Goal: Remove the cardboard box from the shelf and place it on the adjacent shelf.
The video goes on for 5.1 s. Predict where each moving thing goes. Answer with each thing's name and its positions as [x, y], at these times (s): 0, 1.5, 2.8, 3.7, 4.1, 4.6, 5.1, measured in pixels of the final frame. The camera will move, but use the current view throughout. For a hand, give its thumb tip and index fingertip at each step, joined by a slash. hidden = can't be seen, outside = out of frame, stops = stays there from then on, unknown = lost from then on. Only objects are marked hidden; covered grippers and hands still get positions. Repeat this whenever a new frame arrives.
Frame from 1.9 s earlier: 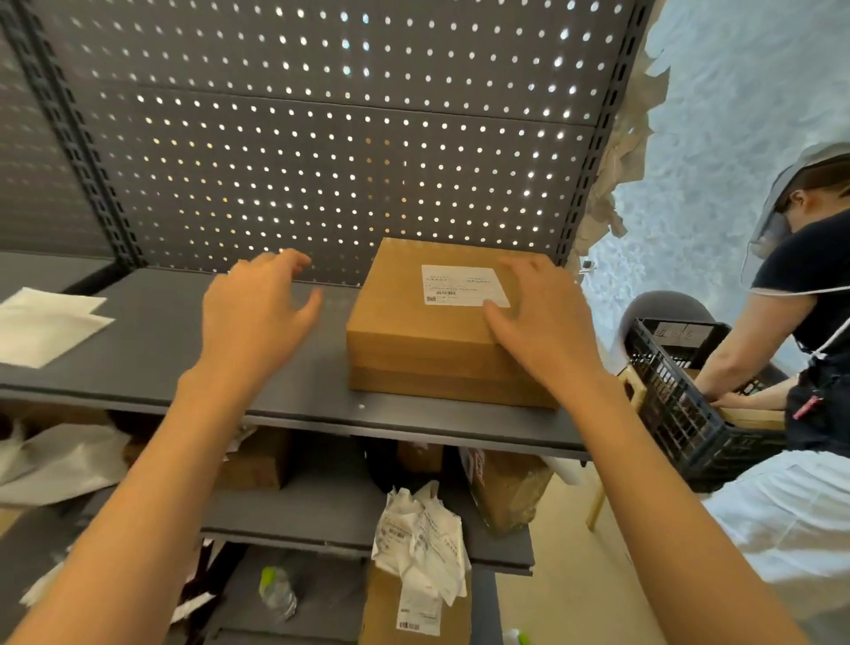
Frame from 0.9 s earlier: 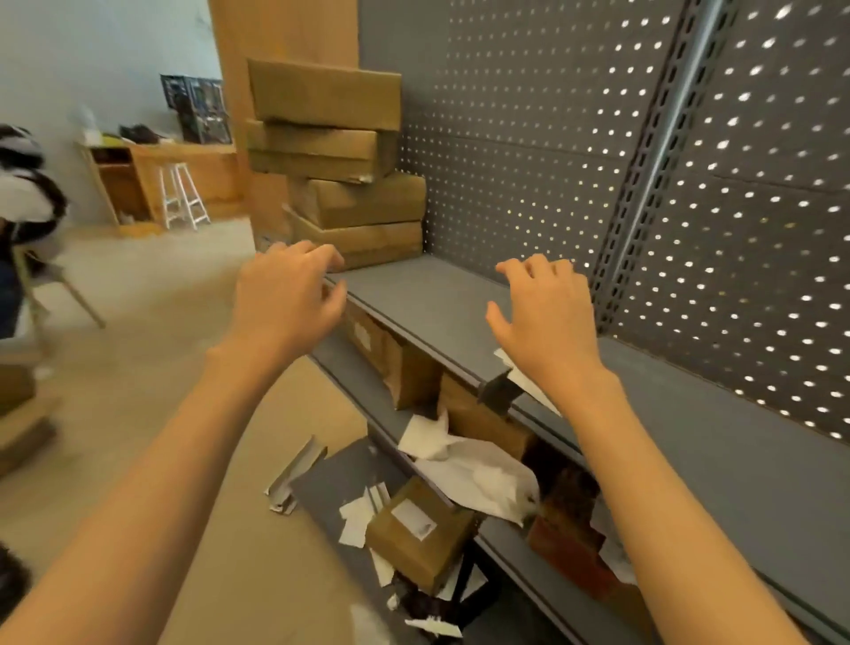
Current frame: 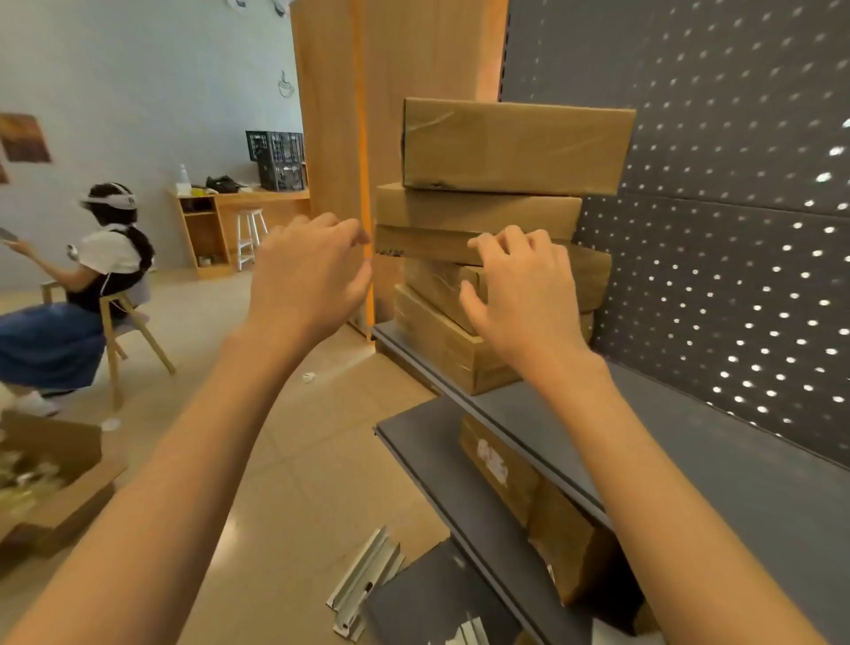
flat brown cardboard box: [515, 148] [481, 156] [532, 121] [726, 286] [711, 404] [671, 438] [683, 432]
left hand: [370, 248]/[362, 233] [389, 96]/[394, 124] [415, 92]/[460, 84] [552, 244]/[611, 191] [605, 348]/[621, 302] [603, 383]/[616, 357] [615, 375]/[626, 353]
right hand: [467, 275]/[478, 247] [552, 98]/[620, 145] [663, 57]/[768, 94] outside outside [825, 509]/outside [846, 493]/outside

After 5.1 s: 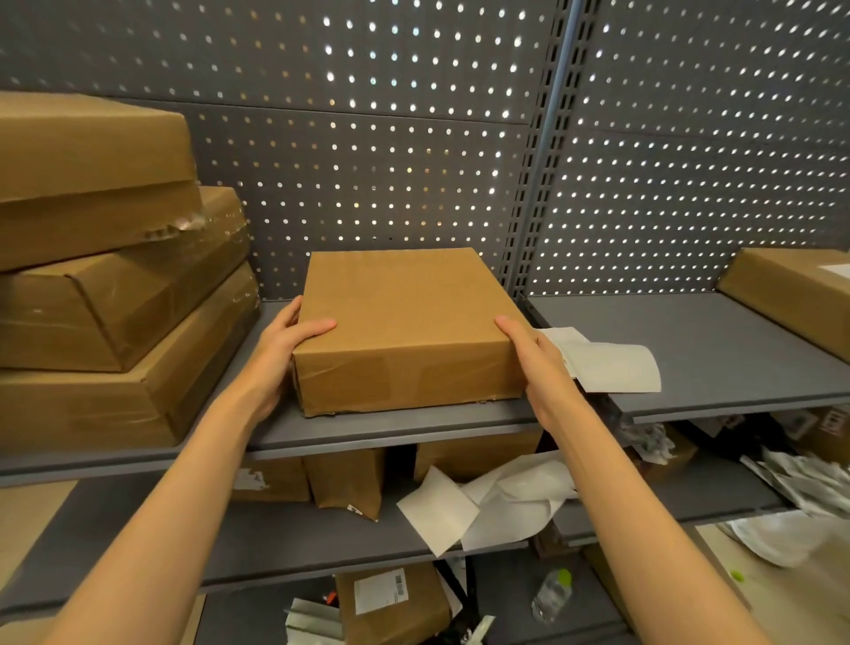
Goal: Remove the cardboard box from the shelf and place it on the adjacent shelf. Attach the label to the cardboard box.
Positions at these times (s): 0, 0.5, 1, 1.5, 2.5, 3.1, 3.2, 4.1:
white printed shipping label: hidden hidden hidden hidden hidden [637, 291] [643, 280] [656, 259]
white label strip with backing paper: [614, 367] [614, 367] [614, 367] [619, 352] [631, 340] [645, 327] [650, 318] [651, 295]
left hand: [334, 316]/[321, 289] [333, 312]/[294, 279] [441, 294]/[433, 264] [561, 286]/[550, 264] [579, 290]/[568, 273] [598, 286]/[597, 263] [607, 284]/[606, 255] [616, 235]/[626, 233]
right hand: [500, 312]/[508, 322] [502, 308]/[512, 313] [564, 341]/[565, 317] [595, 378]/[585, 343] [607, 365]/[581, 334] [636, 286]/[621, 265] [640, 270]/[626, 248] [649, 270]/[662, 249]

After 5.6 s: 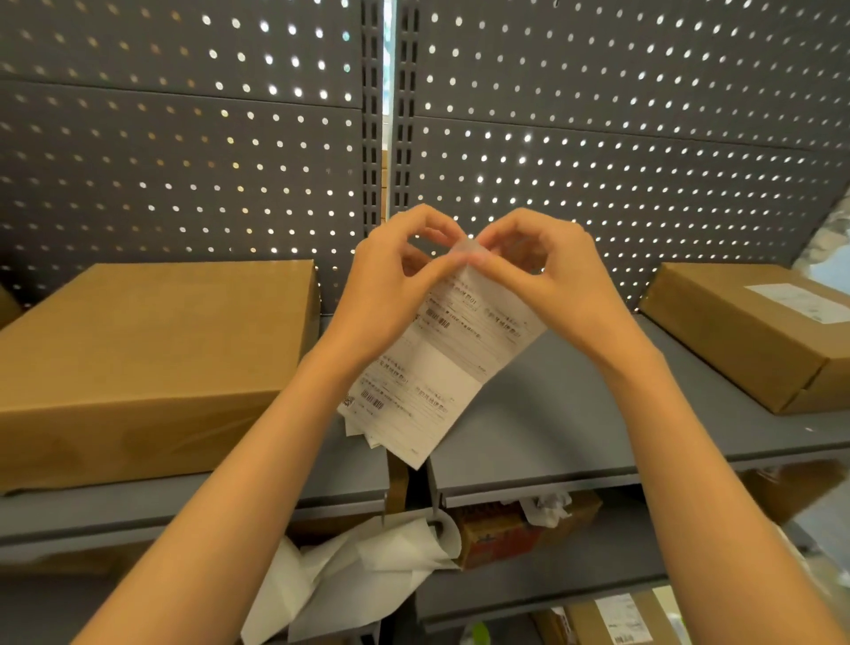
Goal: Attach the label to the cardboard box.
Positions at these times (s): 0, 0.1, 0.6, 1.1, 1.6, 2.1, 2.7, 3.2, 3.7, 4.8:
white printed shipping label: [481, 311] [478, 314] [466, 318] [462, 322] [453, 320] [442, 304] [432, 310] [430, 314] [445, 275] [375, 217]
white label strip with backing paper: [445, 355] [442, 359] [428, 368] [423, 373] [412, 370] [410, 369] [405, 376] [408, 378] [419, 355] [431, 345]
left hand: [469, 251]/[466, 237] [467, 255]/[468, 250] [458, 252]/[459, 249] [456, 248]/[457, 243] [452, 255]/[455, 256] [413, 229]/[417, 234] [408, 223]/[409, 232] [415, 236]/[414, 243] [395, 212]/[400, 217] [293, 164]/[298, 170]
right hand: [468, 251]/[468, 250] [462, 255]/[462, 257] [455, 252]/[453, 264] [451, 259]/[451, 280] [445, 258]/[449, 293] [488, 250]/[446, 253] [477, 264]/[443, 260] [466, 271]/[442, 267] [487, 280]/[468, 277] [489, 312]/[477, 311]

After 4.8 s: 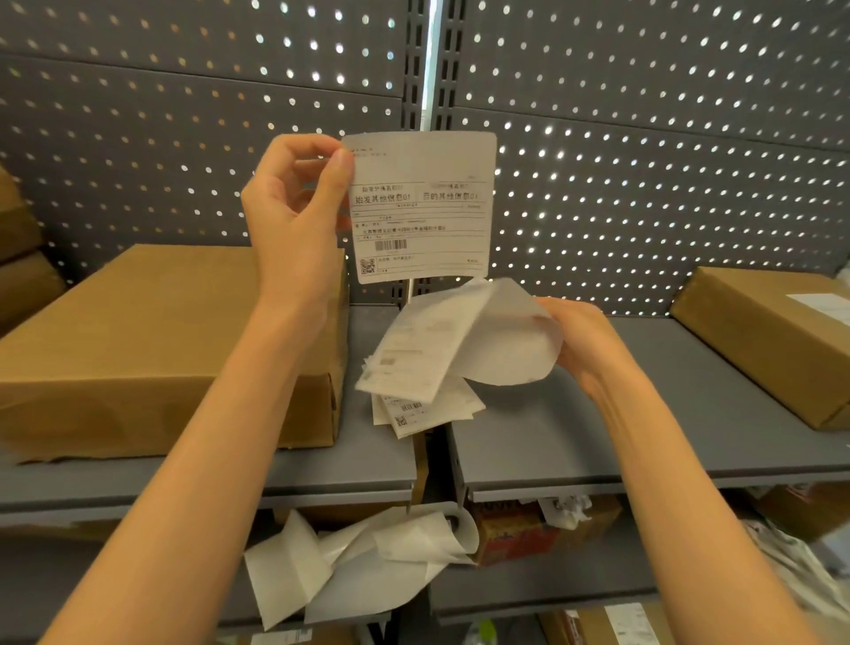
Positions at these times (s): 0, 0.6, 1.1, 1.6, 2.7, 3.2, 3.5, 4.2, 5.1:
white printed shipping label: [421, 206] [419, 244] [372, 258] [179, 237] [135, 249] [158, 268] [170, 275] [178, 280] [187, 284]
white label strip with backing paper: [462, 339] [462, 375] stops
left hand: [344, 149]/[349, 156] [352, 185]/[358, 188] [297, 200]/[301, 198] [148, 188]/[157, 178] [147, 245]/[152, 232] [155, 261]/[162, 251] [163, 266]/[168, 258] [170, 277]/[177, 274] [187, 285]/[154, 251]
right hand: [522, 309]/[509, 307] [522, 292]/[513, 280] [423, 253]/[437, 244] [294, 215]/[298, 219] [251, 254]/[240, 239] [257, 266]/[256, 258] [265, 272]/[264, 264] [274, 280]/[280, 292] [276, 279]/[292, 285]

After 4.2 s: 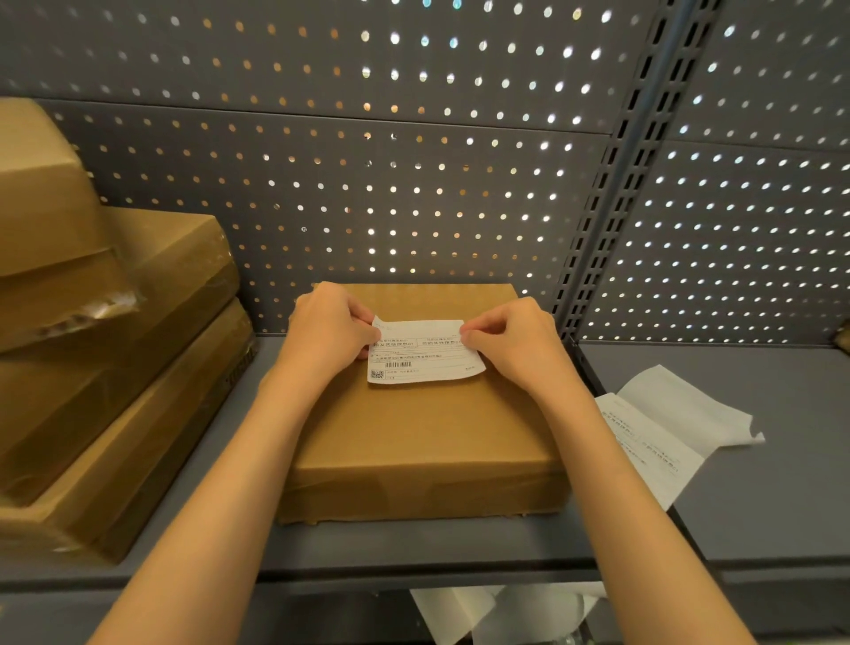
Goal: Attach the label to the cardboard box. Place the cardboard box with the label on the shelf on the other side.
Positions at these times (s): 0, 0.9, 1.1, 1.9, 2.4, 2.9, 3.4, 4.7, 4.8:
left hand: [375, 330]/[380, 327] [382, 333]/[344, 297] [378, 331]/[339, 296] [408, 334]/[416, 304] [369, 335]/[366, 312] [408, 373]/[413, 332] [389, 373]/[381, 322] [309, 394]/[268, 359] [311, 401]/[298, 372]
right hand: [476, 333]/[474, 342] [478, 332]/[482, 332] [475, 332]/[480, 333] [408, 335]/[399, 318] [459, 329]/[461, 318] [408, 373]/[406, 344] [432, 368]/[437, 331] [530, 400]/[582, 354] [531, 401]/[573, 369]

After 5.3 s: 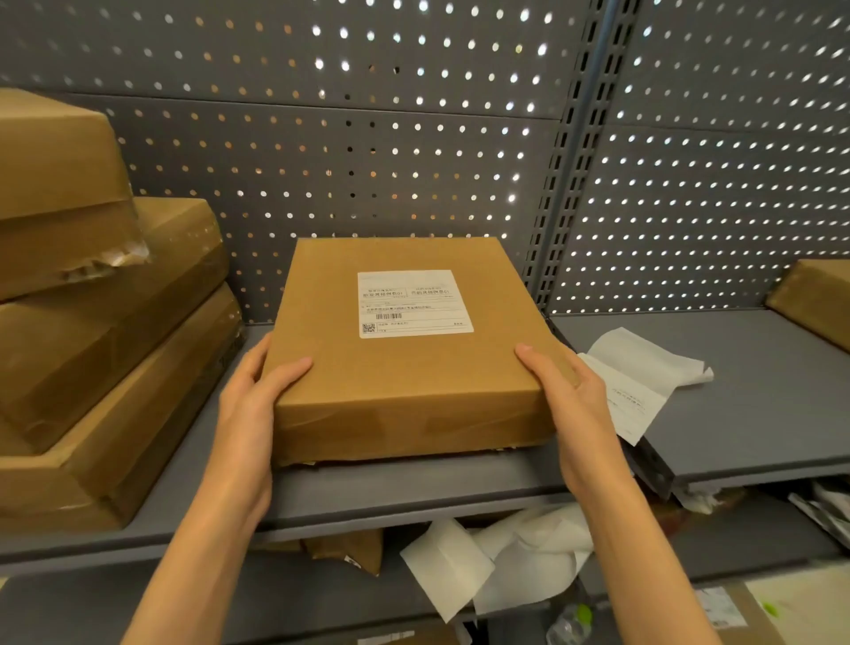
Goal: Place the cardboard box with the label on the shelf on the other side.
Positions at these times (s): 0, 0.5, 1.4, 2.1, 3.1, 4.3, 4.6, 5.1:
flat brown cardboard box: [412, 348] [478, 299] outside outside outside outside outside outside
white printed shipping label: [413, 303] [491, 264] outside outside outside outside outside outside
left hand: [309, 350]/[292, 318] [367, 324]/[348, 264] outside outside outside outside outside outside
right hand: [517, 344]/[529, 325] [610, 348]/[630, 313] outside outside outside outside outside outside

